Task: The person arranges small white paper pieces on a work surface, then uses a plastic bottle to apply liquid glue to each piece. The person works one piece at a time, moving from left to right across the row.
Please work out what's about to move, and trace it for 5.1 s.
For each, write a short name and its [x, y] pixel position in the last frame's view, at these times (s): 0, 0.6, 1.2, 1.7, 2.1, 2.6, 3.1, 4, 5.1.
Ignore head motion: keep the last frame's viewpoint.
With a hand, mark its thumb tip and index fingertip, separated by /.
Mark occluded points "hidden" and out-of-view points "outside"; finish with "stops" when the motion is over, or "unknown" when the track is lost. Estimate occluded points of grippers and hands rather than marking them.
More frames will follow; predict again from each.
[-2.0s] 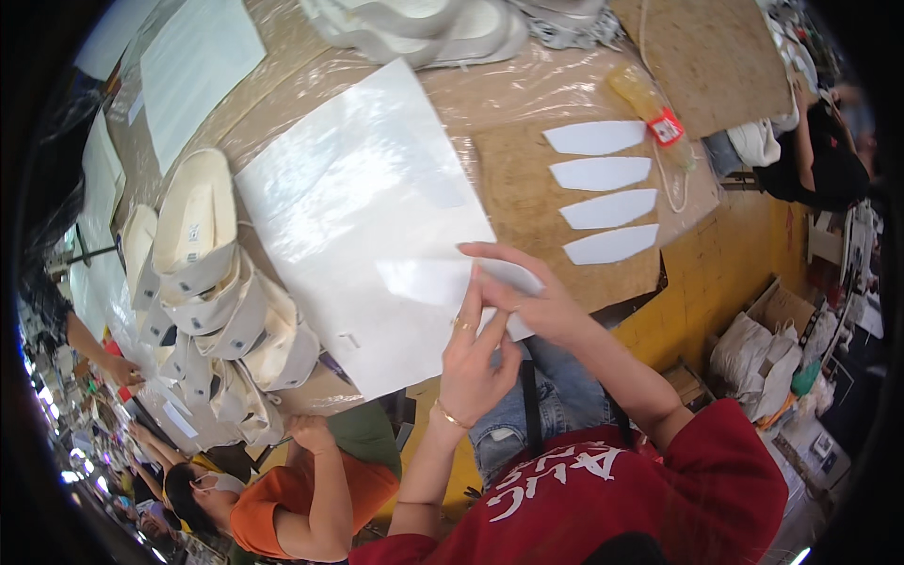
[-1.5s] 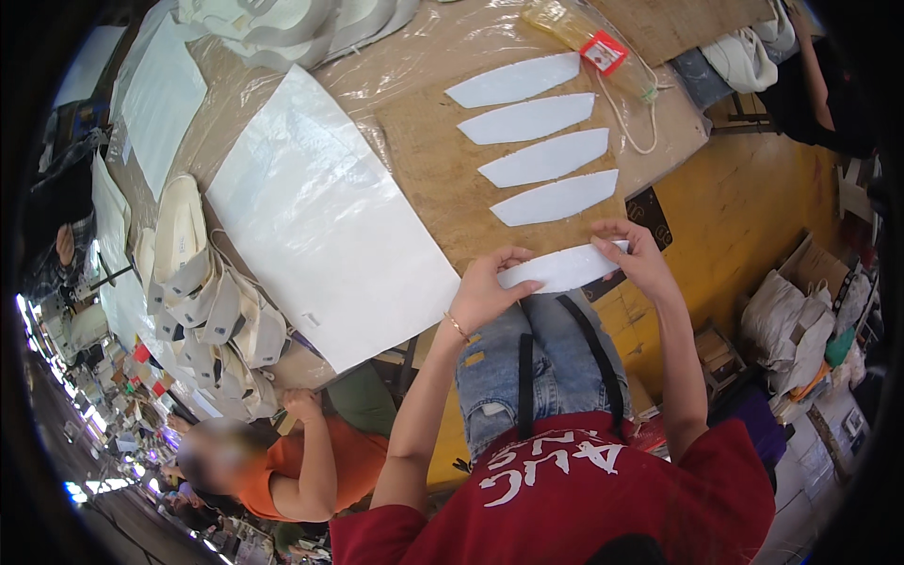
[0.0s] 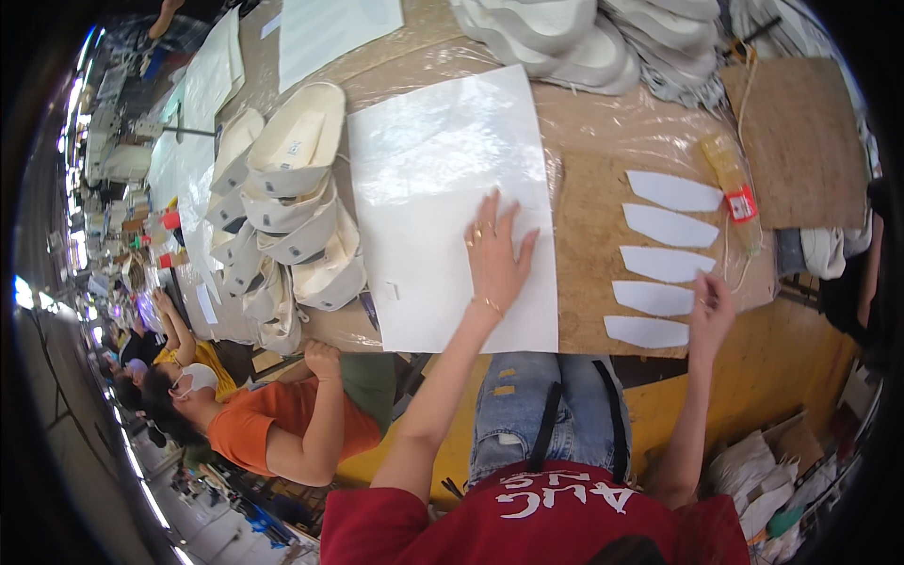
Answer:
white curved paper piece: hidden [516, 178] [501, 176] [486, 173] [491, 172] [480, 144] [483, 144] [342, 161] [607, 212]
left hand: [536, 236]/[516, 207] [490, 170]/[469, 136] [475, 161]/[461, 137] [477, 160]/[457, 138] [484, 161]/[469, 137] [496, 152]/[487, 139] [502, 149]/[488, 135] [344, 160]/[354, 155] [568, 176]/[563, 156]
right hand: [695, 280]/[699, 276] [503, 125]/[511, 114] [484, 135]/[489, 126] [482, 145]/[486, 136] [484, 138]/[496, 137] [496, 136]/[501, 131] [499, 134]/[510, 133] [473, 162]/[474, 128] [591, 230]/[579, 222]

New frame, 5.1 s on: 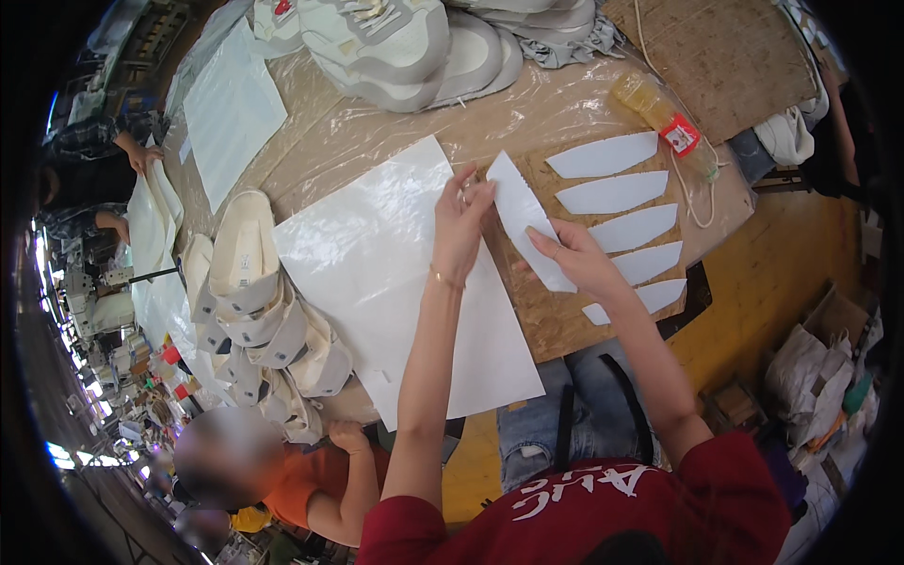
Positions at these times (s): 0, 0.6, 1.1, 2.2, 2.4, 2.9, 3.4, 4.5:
white curved paper piece: hidden hidden hidden [453, 219] [453, 219] [459, 226] [471, 220] [499, 257]
left hand: [489, 191]/[480, 171] [520, 171]/[508, 155] [502, 188]/[496, 168] [411, 184]/[406, 154] [412, 183]/[407, 155] [414, 183]/[405, 154] [421, 185]/[403, 156] [471, 212]/[423, 161]
right hand: [531, 235]/[520, 230] [553, 247]/[570, 243] [562, 261]/[585, 269] [432, 174]/[429, 160] [432, 173]/[430, 159] [433, 191]/[425, 176] [492, 223]/[464, 220] [522, 281]/[508, 279]

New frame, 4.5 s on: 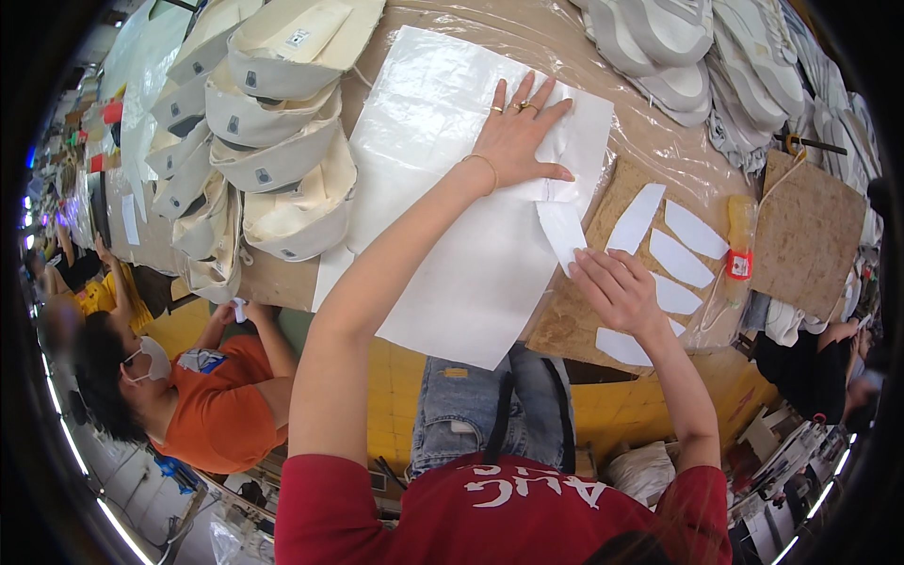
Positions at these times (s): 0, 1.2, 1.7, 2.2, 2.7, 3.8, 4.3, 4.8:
white curved paper piece: [562, 234] [550, 256] [547, 272] [543, 233] [676, 64] [604, 324] [661, 323] [661, 323]
small brown wooden board: [636, 268] [636, 268] [636, 268] [636, 268] [636, 268] [636, 268] [636, 268] [612, 281]
plastic glue bottle with red label: [739, 247] [739, 247] [739, 247] [739, 247] [739, 247] [739, 247] [739, 247] [786, 298]
left hand: [570, 179]/[569, 103] [544, 292]/[530, 248] [546, 291]/[541, 250] unknown
right hand: [588, 275]/[581, 266] [564, 261]/[550, 244] [562, 257]/[553, 255] [553, 239]/[554, 217] [707, 59]/[691, 64] [566, 357]/[569, 355] [716, 285]/[741, 279] [789, 297]/[784, 283]

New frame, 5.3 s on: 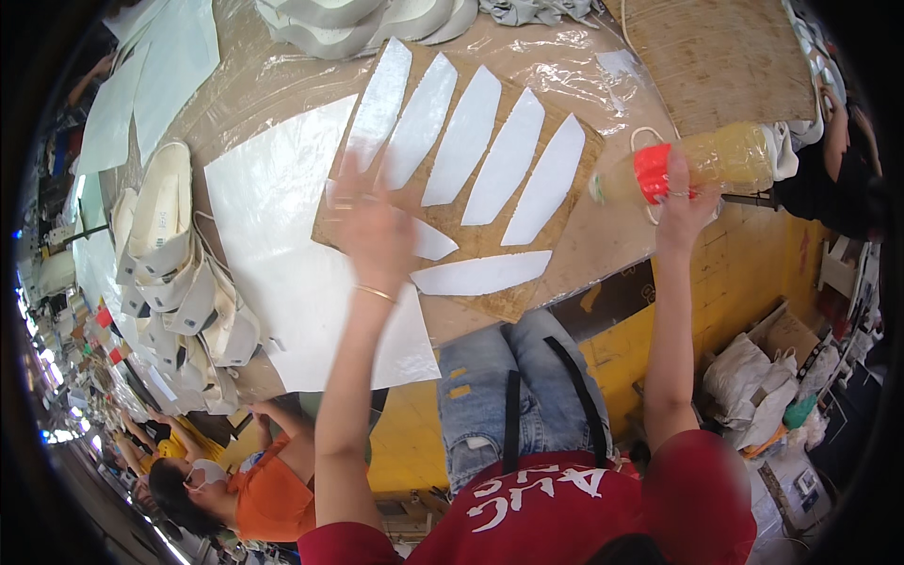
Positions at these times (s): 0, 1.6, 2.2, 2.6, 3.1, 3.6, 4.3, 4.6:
plastic glue bottle with red label: [692, 165] [567, 325] [629, 269] [651, 235] [637, 251] [673, 208] [630, 187] [627, 84]
right hand: [671, 154]/[681, 144] [546, 289]/[548, 257] [577, 254]/[590, 235] [596, 215]/[612, 203] [596, 218]/[606, 208] [630, 188]/[651, 179] [609, 181]/[641, 163] [587, 73]/[612, 74]

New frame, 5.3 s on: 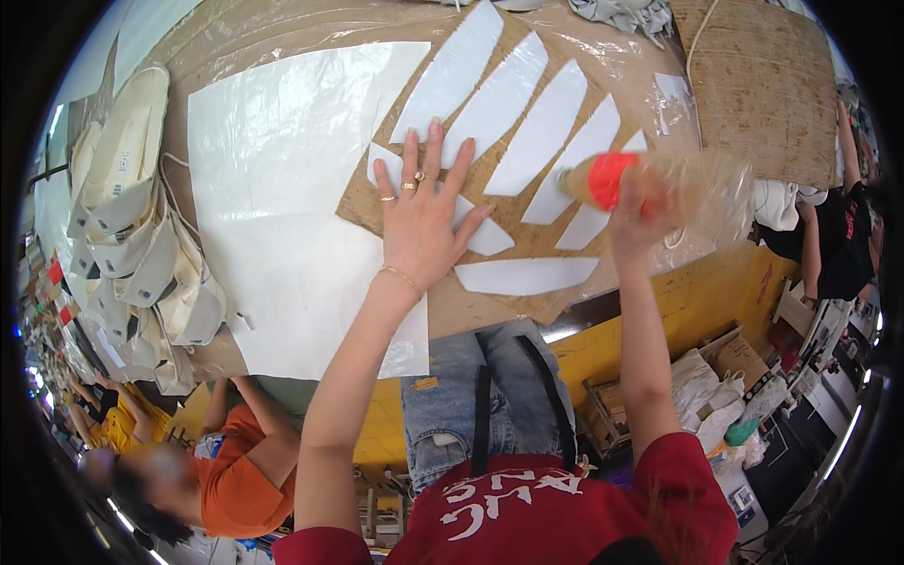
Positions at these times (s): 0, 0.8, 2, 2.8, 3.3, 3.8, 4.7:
plastic glue bottle with red label: [658, 188] [629, 224] [643, 171] [642, 125] [563, 271] [624, 228] [652, 167]
right hand: [608, 174]/[628, 167] [583, 202]/[587, 192] [644, 160]/[637, 150] [572, 125]/[590, 113] [510, 223]/[523, 210] [565, 204]/[582, 199] [625, 136]/[643, 131]

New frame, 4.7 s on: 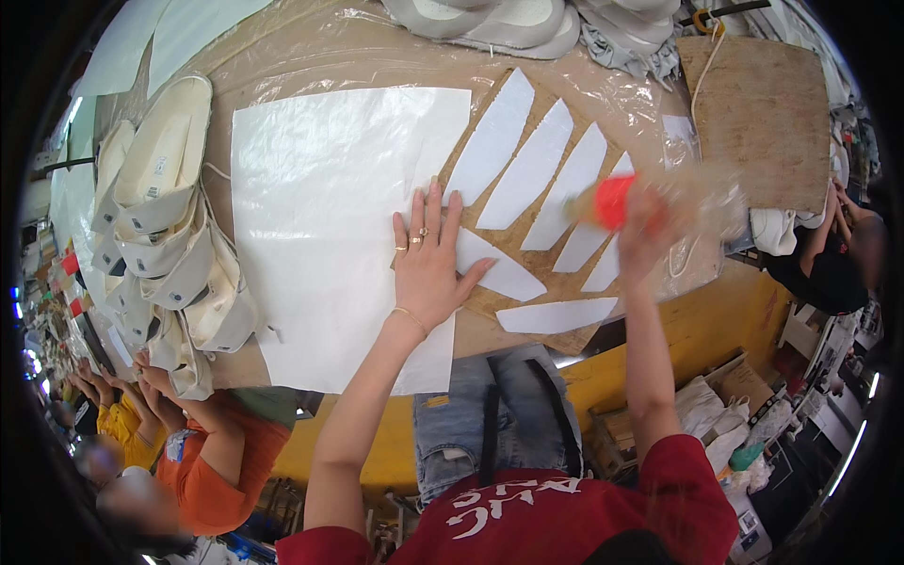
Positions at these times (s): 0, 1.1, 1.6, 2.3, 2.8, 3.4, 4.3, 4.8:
plastic glue bottle with red label: [655, 203] [632, 208] [643, 119] [596, 254] [627, 89] [588, 234] [590, 254] [555, 44]
right hand: [631, 176]/[648, 171] [618, 190]/[636, 174] [581, 109]/[608, 105] [534, 241]/[552, 219] [582, 80]/[607, 77] [533, 216]/[545, 200] [552, 215]/[566, 197] [493, 47]/[512, 43]

